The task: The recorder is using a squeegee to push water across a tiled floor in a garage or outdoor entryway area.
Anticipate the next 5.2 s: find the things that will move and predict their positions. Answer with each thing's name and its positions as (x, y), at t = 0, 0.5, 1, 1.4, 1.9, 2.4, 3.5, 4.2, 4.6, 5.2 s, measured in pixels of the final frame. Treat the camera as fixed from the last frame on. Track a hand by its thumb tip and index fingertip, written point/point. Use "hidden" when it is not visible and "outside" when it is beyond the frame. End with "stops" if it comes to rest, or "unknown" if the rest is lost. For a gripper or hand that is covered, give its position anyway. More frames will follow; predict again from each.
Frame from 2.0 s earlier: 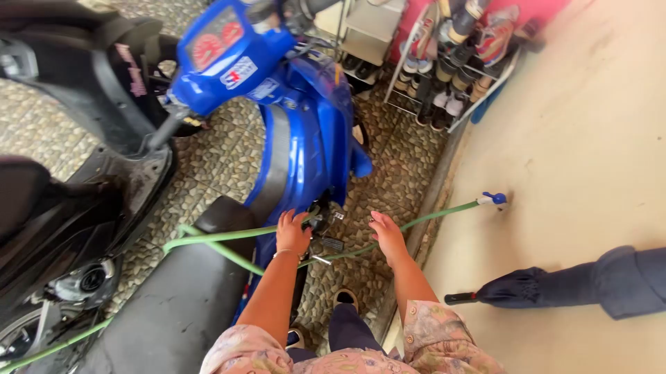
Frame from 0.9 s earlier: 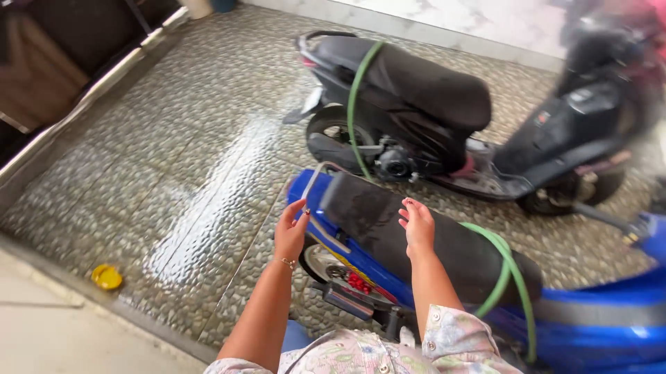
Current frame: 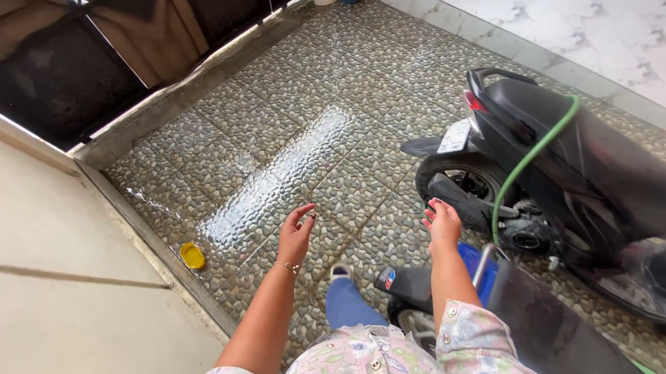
left hand: (313, 220)/(313, 207) (286, 164)/(287, 155) (321, 86)/(324, 79) (384, 5)/outside outside outside outside outside outside outside
right hand: (437, 201)/(435, 200) (423, 154)/(422, 153) (439, 86)/(438, 87) (489, 32)/(489, 34) (534, 12)/(536, 15) (558, 1)/(560, 3) outside outside outside outside

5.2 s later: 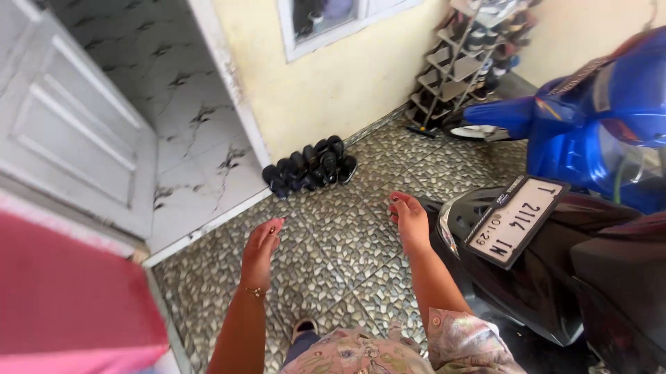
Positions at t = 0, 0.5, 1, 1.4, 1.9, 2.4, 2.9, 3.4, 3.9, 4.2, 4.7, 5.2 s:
long-handled floor squeegee: (450, 71) (450, 71) (450, 71) (450, 71) (450, 71) (474, 76) (465, 90) (464, 130) (439, 152) (423, 164) (425, 180) (433, 183)
left hand: (272, 232)/(276, 222) (350, 154)/(355, 148) (411, 117)/(417, 114) (424, 58)/(430, 55) (438, 24)/(444, 20) (430, 5)/outside (427, 25)/(432, 26) (454, 82)/(457, 81) (459, 114)/(461, 111) (440, 130)/(441, 128) (441, 153)/(444, 150) (455, 160)/(455, 156)
right hand: (398, 200)/(393, 195) (454, 170)/(450, 165) (486, 123)/(481, 122) (495, 69)/(492, 68) (483, 0)/outside outside outside/(498, 7) (514, 34)/(516, 37) (509, 61)/(499, 70) (477, 90)/(470, 94) (481, 109)/(471, 110) (494, 122)/(488, 125)

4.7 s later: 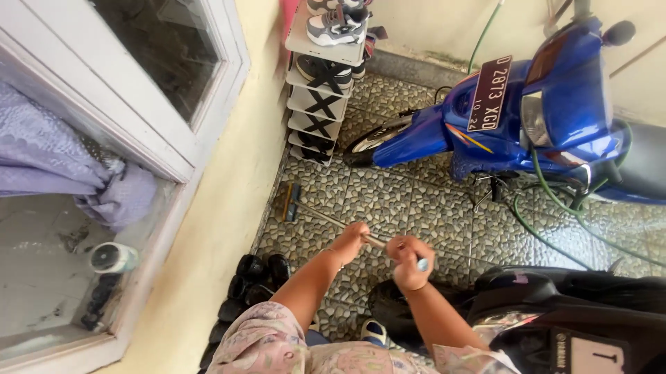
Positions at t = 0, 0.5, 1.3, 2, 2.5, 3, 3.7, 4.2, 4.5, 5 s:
long-handled floor squeegee: (350, 230) (362, 226) (346, 230) (362, 229) (344, 220) (344, 216) (367, 214) (380, 221) (393, 226) (404, 227)
left hand: (364, 240)/(366, 237) (382, 238)/(380, 232) (365, 241)/(363, 237) (378, 238)/(377, 232) (358, 230)/(358, 227) (367, 236)/(366, 229) (389, 235)/(393, 229) (404, 243)/(404, 238) (420, 249)/(417, 243) (425, 252)/(423, 244)
right hand: (407, 246)/(396, 251) (424, 242)/(420, 250) (417, 246)/(416, 257) (420, 242)/(419, 252) (380, 252)/(380, 256) (384, 252)/(384, 255) (425, 249)/(425, 259) (434, 261)/(434, 267) (449, 260)/(445, 265) (456, 259)/(453, 265)

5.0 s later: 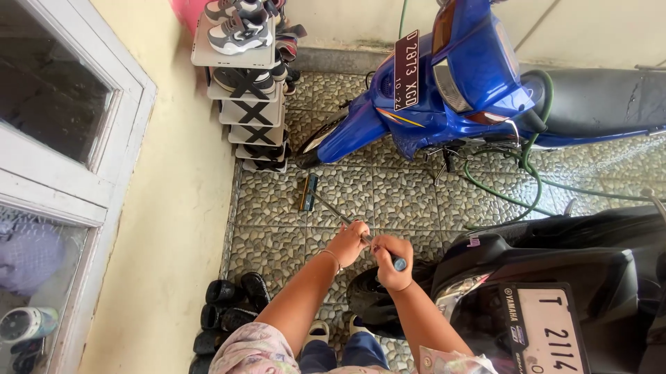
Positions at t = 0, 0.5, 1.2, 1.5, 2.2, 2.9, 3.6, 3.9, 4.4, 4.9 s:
long-handled floor squeegee: (350, 222) (358, 217) (333, 224) (304, 237) (315, 252) (378, 249) (317, 270) (344, 266) (316, 262) (305, 263)
left hand: (367, 244)/(363, 236) (378, 232)/(374, 227) (354, 238)/(349, 231) (327, 243)/(326, 240) (334, 252)/(333, 251) (389, 251)/(385, 240) (333, 266)/(331, 262) (358, 266)/(354, 262) (332, 262)/(324, 259) (320, 261)/(315, 258)
right hand: (379, 247)/(378, 253) (400, 230)/(393, 231) (376, 238)/(377, 249) (356, 244)/(359, 258) (372, 253)/(374, 262) (420, 259)/(414, 266) (365, 280)/(361, 283) (399, 267)/(403, 280) (356, 272)/(364, 284) (343, 265)/(350, 274)

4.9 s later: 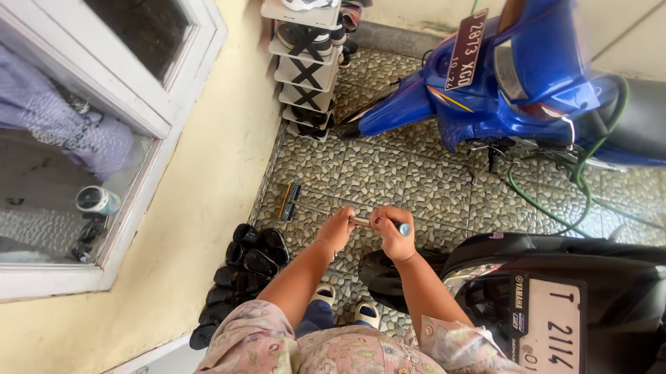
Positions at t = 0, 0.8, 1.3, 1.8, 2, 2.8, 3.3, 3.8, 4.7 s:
long-handled floor squeegee: (343, 217) (319, 223) (332, 227) (334, 245) (328, 239) (343, 246) (351, 241) (358, 245) (395, 252)
left hand: (354, 223)/(351, 219) (334, 230)/(334, 226) (346, 230)/(344, 225) (347, 244)/(346, 239) (338, 238)/(337, 229) (356, 246)/(354, 237) (362, 240)/(362, 235) (372, 256)/(375, 249) (406, 262)/(409, 255)
right hand: (382, 220)/(387, 229) (355, 238)/(361, 248) (366, 234)/(369, 243) (363, 260)/(362, 264) (348, 257)/(349, 259) (373, 265)/(377, 277) (379, 268)/(388, 266) (391, 266)/(390, 278) (431, 282)/(431, 289)

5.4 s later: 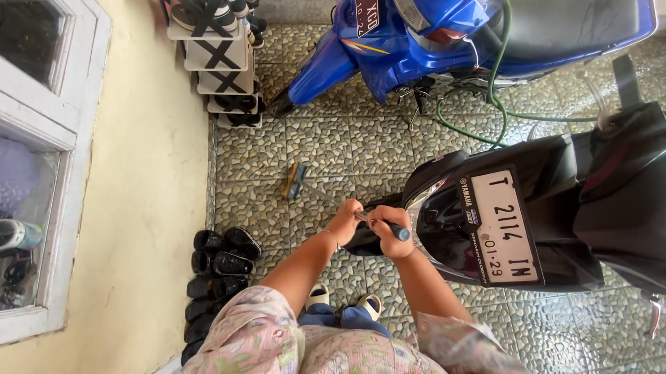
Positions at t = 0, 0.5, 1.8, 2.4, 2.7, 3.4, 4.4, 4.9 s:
long-handled floor squeegee: (346, 207) (348, 203) (377, 206) (391, 208) (392, 211) (364, 237) (327, 276) (297, 301)
left hand: (361, 216)/(358, 213) (363, 218)/(361, 215) (387, 219)/(385, 215) (394, 216)/(396, 213) (390, 215)/(394, 214) (365, 231)/(364, 230) (344, 262)/(337, 257) (316, 284)/(309, 278)
right hand: (377, 222)/(381, 228) (371, 231)/(376, 235) (404, 217)/(404, 224) (417, 219)/(418, 224) (424, 219)/(426, 225) (393, 252)/(397, 254) (355, 297)/(360, 296) (328, 322)/(340, 315)

